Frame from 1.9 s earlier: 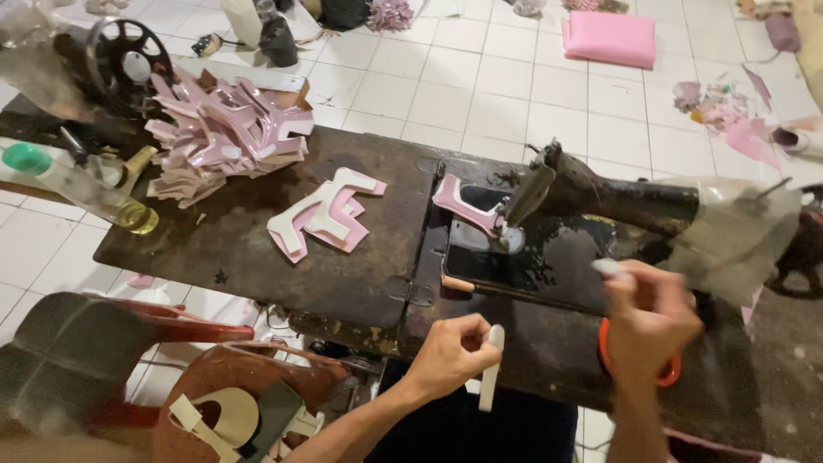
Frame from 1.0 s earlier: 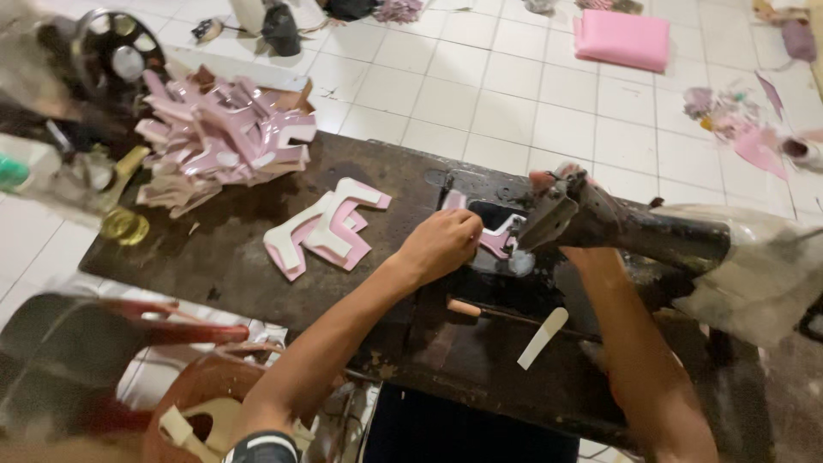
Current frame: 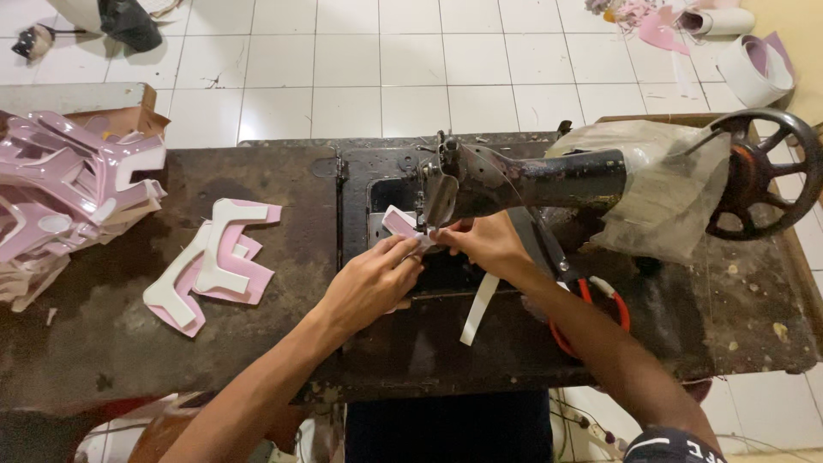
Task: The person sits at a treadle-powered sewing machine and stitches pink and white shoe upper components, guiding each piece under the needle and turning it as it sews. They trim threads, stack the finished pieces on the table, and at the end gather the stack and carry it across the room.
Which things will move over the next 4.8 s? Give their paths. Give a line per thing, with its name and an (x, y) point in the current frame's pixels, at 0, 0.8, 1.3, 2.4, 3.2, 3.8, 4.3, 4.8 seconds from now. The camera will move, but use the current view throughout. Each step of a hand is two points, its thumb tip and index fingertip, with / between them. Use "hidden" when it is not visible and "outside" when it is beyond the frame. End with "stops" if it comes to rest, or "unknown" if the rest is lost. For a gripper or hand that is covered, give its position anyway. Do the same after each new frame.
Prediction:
pink shoe upper piece with white trim: (403, 231) (396, 226) (397, 221) (415, 293) (446, 267) (427, 249) (425, 232) (425, 224)
small white oval patch: (430, 235) (421, 236) (417, 236) hidden (407, 242) hidden hidden hidden
left hand: (413, 277)/(413, 260) (407, 274)/(423, 238) (407, 262)/(413, 244) (409, 268)/(409, 248) (400, 245)/(391, 225) (413, 263)/(403, 227) (400, 233)/(405, 199) (405, 176)/(396, 148)
right hand: (437, 235)/(439, 235) (663, 158)/(685, 144) (599, 218)/(604, 213) (467, 218)/(468, 209) (460, 219)/(459, 210) (450, 205)/(452, 169) (445, 200)/(450, 140) (464, 189)/(456, 180)

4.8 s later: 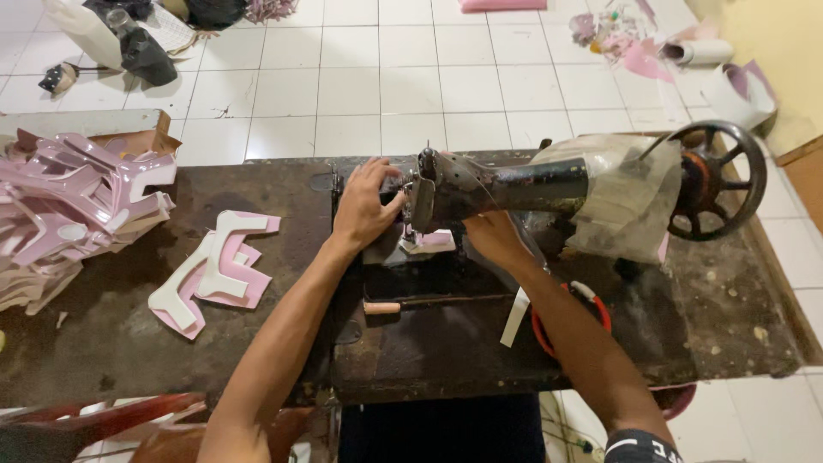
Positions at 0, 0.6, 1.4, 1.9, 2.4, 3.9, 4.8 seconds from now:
pink shoe upper piece with white trim: (419, 237) (417, 232) (395, 210) (382, 243) (395, 256) (412, 323) (359, 247)
narrow white and pink strip: (514, 316) (514, 316) (514, 316) (514, 316) (514, 316) (514, 316) (518, 289)
left hand: (401, 192)/(393, 167) (403, 233)/(408, 208) (402, 256)/(399, 226) (407, 283)/(392, 248) (443, 298)/(412, 263) (371, 311)/(361, 317) (414, 252)/(399, 244)
right hand: (456, 204)/(449, 196) (452, 202)/(446, 191) (449, 222)/(446, 216) (448, 225)/(445, 217) (582, 248)/(578, 236) (728, 156)/(745, 162) (489, 315)/(509, 296)

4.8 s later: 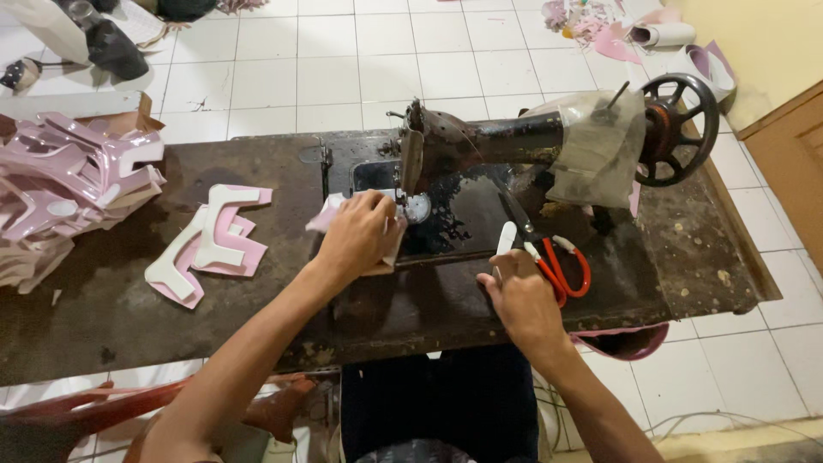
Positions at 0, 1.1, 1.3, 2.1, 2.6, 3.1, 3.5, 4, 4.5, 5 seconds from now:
pink shoe upper piece with white trim: (350, 219) (364, 211) (364, 210) (365, 211) (363, 202) (365, 198) (371, 186) (370, 188) stops
narrow white and pink strip: (504, 244) (436, 205) (438, 203) (435, 203) (431, 199) (431, 203) (432, 205) (429, 204) (429, 203) (434, 199)
small white oval patch: hidden (341, 198) (342, 197) (343, 197) (343, 188) (349, 182) (358, 170) (356, 172) stops
left hand: (404, 221)/(389, 214) (404, 249)/(398, 235) (405, 249)/(395, 241) (398, 254)/(402, 223) (394, 248)/(400, 215) (392, 242)/(396, 225) (390, 235)/(391, 220) (389, 234)/(391, 217) (390, 230)/(392, 218) (396, 223)/(392, 207)
right hand: (478, 276)/(495, 257) (429, 207)/(424, 212) (428, 213)/(430, 220) (419, 210)/(425, 217) (671, 77)/(682, 67) (579, 181)/(579, 181) (429, 143)/(417, 126) (432, 218)/(421, 209) (433, 217)/(423, 206) (435, 211)/(436, 209)

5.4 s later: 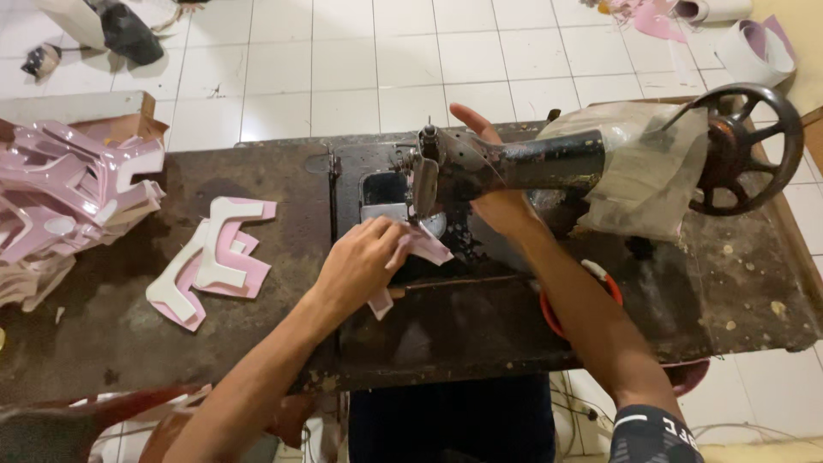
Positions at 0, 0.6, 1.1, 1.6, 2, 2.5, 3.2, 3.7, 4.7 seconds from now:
pink shoe upper piece with white trim: (409, 247) (412, 245) (414, 240) (414, 238) (415, 237) (415, 238) (444, 250) (443, 248) (410, 240)
left hand: (407, 246)/(401, 235) (402, 252)/(404, 237) (400, 250)/(402, 237) (404, 241)/(400, 232) (405, 242)/(403, 232) (405, 241)/(403, 229) (402, 228)/(401, 222) (392, 225)/(399, 221) (419, 263)/(411, 255)
right hand: (450, 167)/(455, 114) (464, 196)/(462, 186) (464, 202)/(462, 191) (457, 192)/(456, 191) (457, 193)/(454, 193) (460, 196)/(458, 195) (458, 192)/(454, 182) (453, 191)/(449, 182) (451, 190)/(455, 138)

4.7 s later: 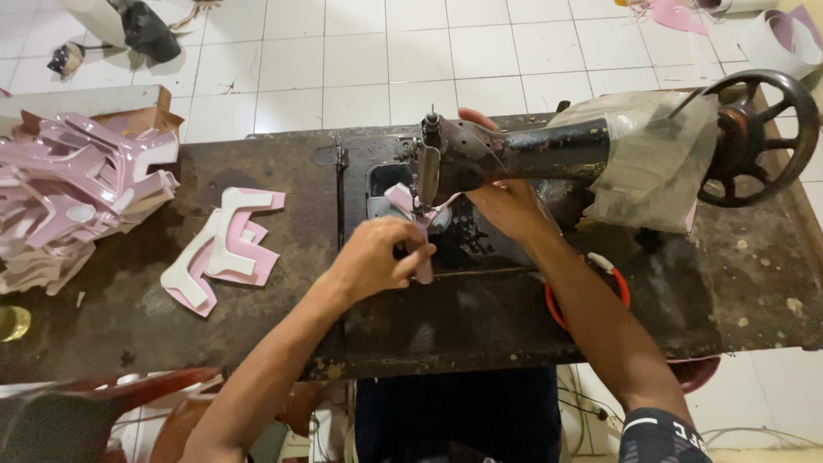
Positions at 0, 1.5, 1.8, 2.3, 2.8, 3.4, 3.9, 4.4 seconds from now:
pink shoe upper piece with white trim: (417, 231) (414, 166) (412, 160) (410, 150) (386, 159) (335, 209) (354, 295) (380, 292)
narrow white and pink strip: (444, 206) (419, 225) (417, 222) (416, 216) (407, 204) (397, 222) (415, 229) (416, 235)
small white oval patch: hidden hidden hidden hidden hidden (312, 186) (329, 295) (345, 303)
left hand: (426, 254)/(417, 246) (413, 240)/(409, 200) (415, 232)/(410, 199) (414, 225)/(414, 198) (410, 228)/(407, 204) (415, 249)/(399, 217) (442, 270)/(413, 236) (413, 284)/(417, 251)
right hand: (458, 181)/(462, 129) (450, 239)/(438, 224) (466, 202)/(471, 211) (454, 191)/(447, 174) (464, 190)/(461, 207) (460, 195)/(452, 200) (458, 195)/(451, 195) (445, 240)/(431, 227)

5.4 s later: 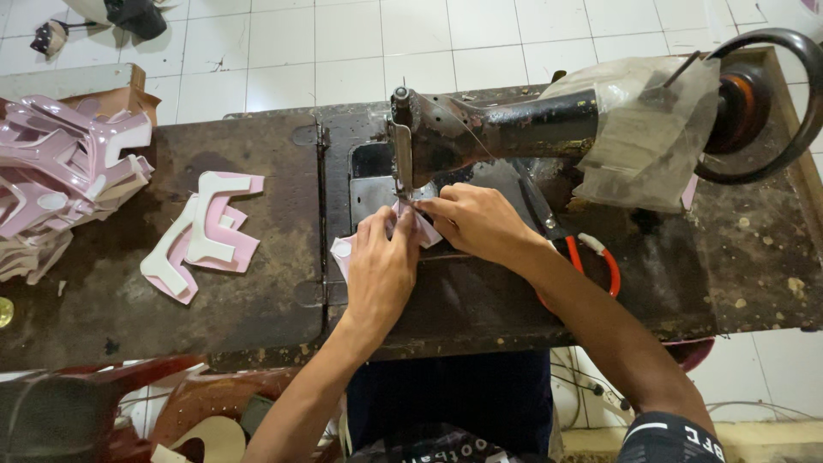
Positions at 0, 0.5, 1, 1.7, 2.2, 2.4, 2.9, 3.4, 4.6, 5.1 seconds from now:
pink shoe upper piece with white trim: (386, 231) (390, 219) (382, 198) (359, 165) (354, 159) stops
small white oval patch: (341, 248) (337, 230) (332, 189) (336, 155) (329, 155) stops
pink and white U-shaped shoe upper piece: (219, 220) (219, 220) (219, 220) (219, 220) (219, 220) (220, 207) (317, 264) (409, 289) (440, 266) (445, 250)
left hand: (417, 238)/(408, 208) (427, 231)/(412, 206) (407, 224)/(385, 190) (398, 202)/(380, 179) (301, 182)/(286, 163) (209, 186)/(181, 157) (324, 238)/(295, 221) (357, 271)/(350, 255) (422, 246)/(399, 212) (403, 244)/(401, 229)
right hand: (435, 220)/(419, 205) (435, 218)/(421, 203) (437, 216)/(420, 203) (435, 209)/(432, 198) (431, 202)/(445, 198) (425, 202)/(445, 196) (327, 261)/(317, 208) (368, 232)/(376, 244) (469, 265)/(455, 250) (433, 219)/(442, 211)

